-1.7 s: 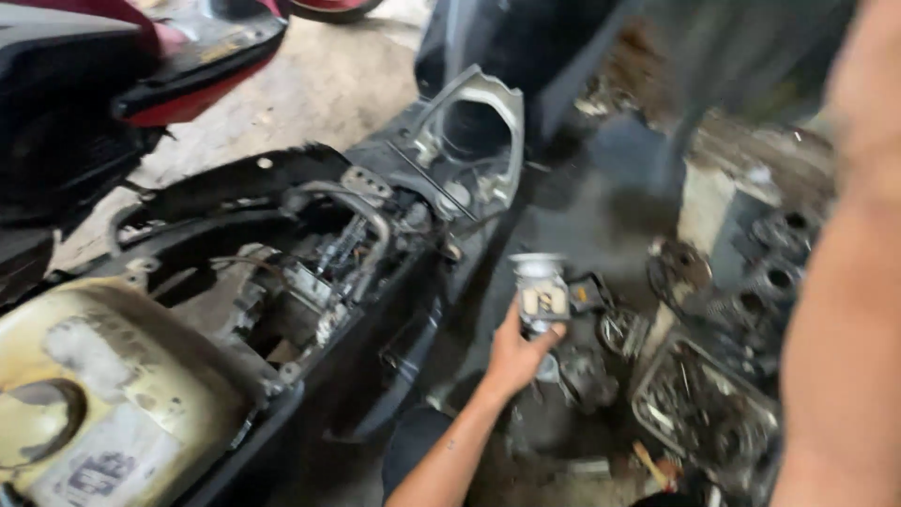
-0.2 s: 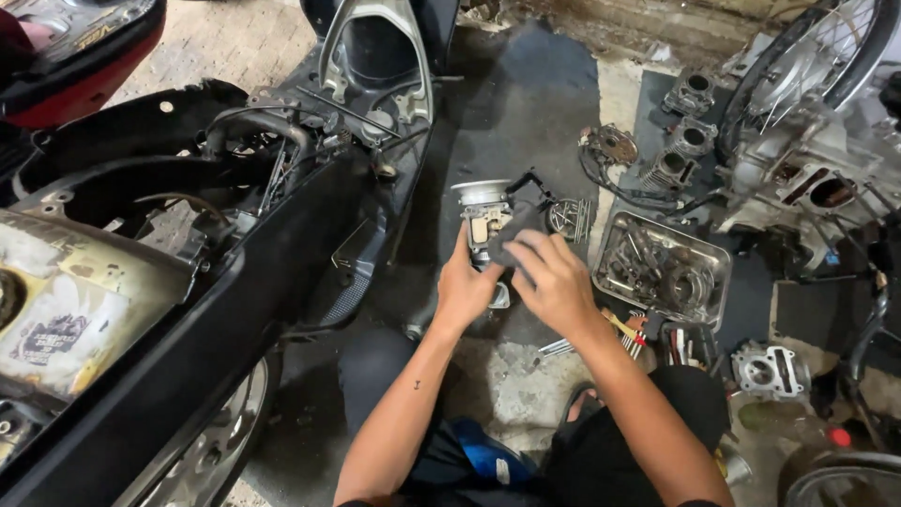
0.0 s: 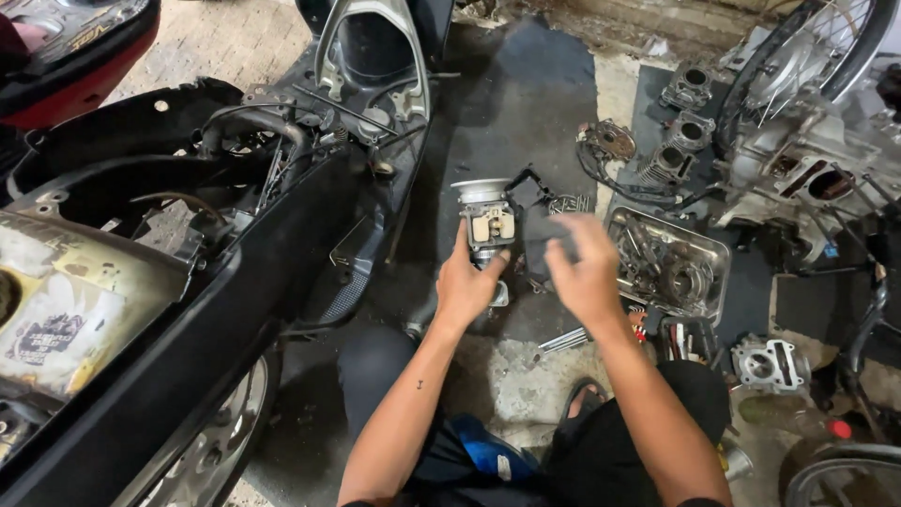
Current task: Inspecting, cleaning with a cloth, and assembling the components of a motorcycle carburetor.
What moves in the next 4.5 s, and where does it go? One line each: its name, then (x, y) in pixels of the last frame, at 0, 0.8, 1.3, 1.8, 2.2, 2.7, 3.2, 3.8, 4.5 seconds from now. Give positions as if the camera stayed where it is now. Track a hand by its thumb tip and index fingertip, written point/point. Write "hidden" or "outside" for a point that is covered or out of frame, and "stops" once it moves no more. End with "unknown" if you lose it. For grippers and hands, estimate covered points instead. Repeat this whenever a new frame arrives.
silver carburetor with cream floats: (489, 221) (493, 227) (486, 225) (486, 227) (487, 225) (478, 220) (483, 213) (473, 210) (416, 208)
dark gray cloth: (542, 242) (531, 218) (516, 218) (513, 225) (509, 222) (582, 168) (470, 114) (78, 335) (93, 361)
left hand: (510, 254)/(465, 217) (508, 261)/(471, 220) (503, 263)/(470, 224) (500, 265)/(469, 224) (499, 269)/(469, 224) (492, 252)/(451, 217) (494, 241)/(457, 213) (482, 247)/(447, 213) (439, 237)/(407, 212)
right hand: (551, 239)/(547, 220) (539, 239)/(516, 224) (516, 252)/(499, 242) (512, 262)/(499, 255) (503, 260)/(493, 250) (607, 134)/(611, 118) (495, 92)/(499, 68) (94, 403)/(37, 372) (513, 176)/(493, 206)

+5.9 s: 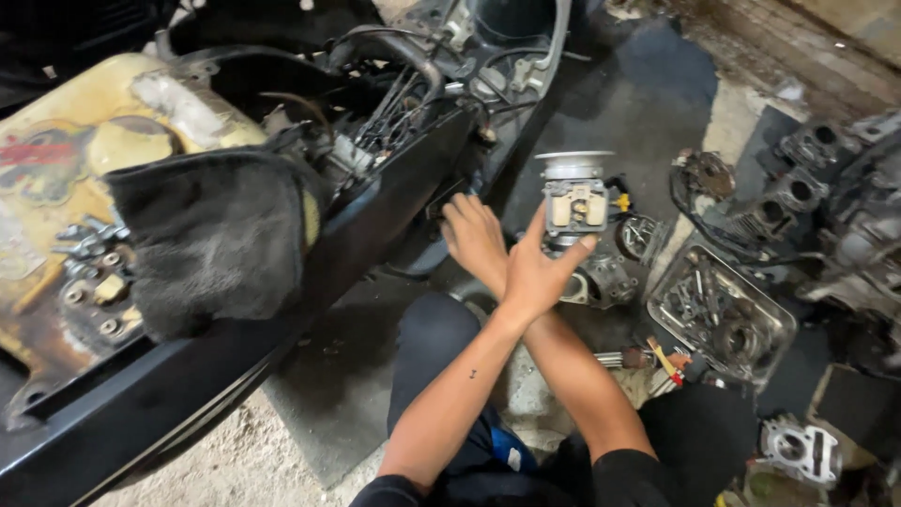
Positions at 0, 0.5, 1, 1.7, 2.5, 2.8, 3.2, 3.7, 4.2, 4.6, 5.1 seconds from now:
silver carburetor with cream floats: (576, 201) (572, 205) (591, 215) (642, 225) (657, 250) (639, 248) (646, 252) (642, 254) (670, 262) (729, 314) (604, 298)
black carburetor float bowl: hidden hidden hidden hidden (630, 333) (630, 333) (630, 333) (627, 333) (687, 323) (809, 362) (641, 345)
small metal hex key: hidden (441, 206) (500, 232) (566, 372) (573, 361) (573, 361) (573, 361) (573, 361) (573, 361) hidden hidden
left hand: (601, 237)/(554, 195) (603, 238)/(554, 198) (622, 249)/(581, 205) (669, 263)/(624, 219) (684, 284)/(636, 241) (661, 286)/(625, 244) (667, 288)/(629, 244) (660, 286)/(623, 244) (692, 297)/(649, 251) (740, 357)/(708, 300) (616, 331)/(601, 297)
right hand: (442, 224)/(445, 219) (439, 224)/(445, 217) (493, 227)/(496, 218) (560, 363)/(555, 367) (633, 355)/(647, 350) (637, 359)/(647, 356) (642, 362)/(656, 364) (609, 334)/(641, 342) (676, 312)/(689, 322) (799, 366)/(829, 358) (610, 355)/(649, 351)

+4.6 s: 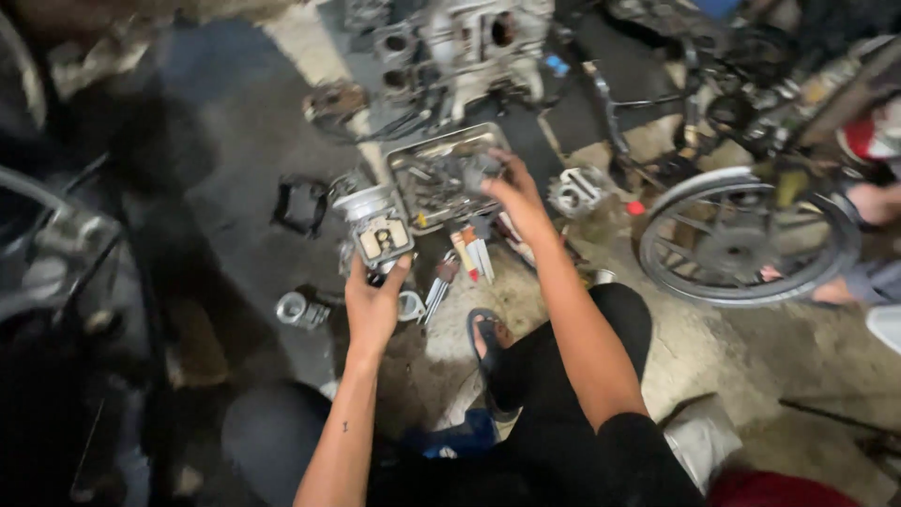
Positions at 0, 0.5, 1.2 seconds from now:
silver carburetor with cream floats: (379, 234) (370, 271) (389, 324)
black carburetor float bowl: (481, 172) (432, 261) (417, 292)
left hand: (412, 256)/(366, 236) (401, 282)/(372, 270) (398, 339)/(376, 329)
right hand: (478, 184)/(488, 155) (424, 294)/(443, 255) (420, 311)/(421, 276)

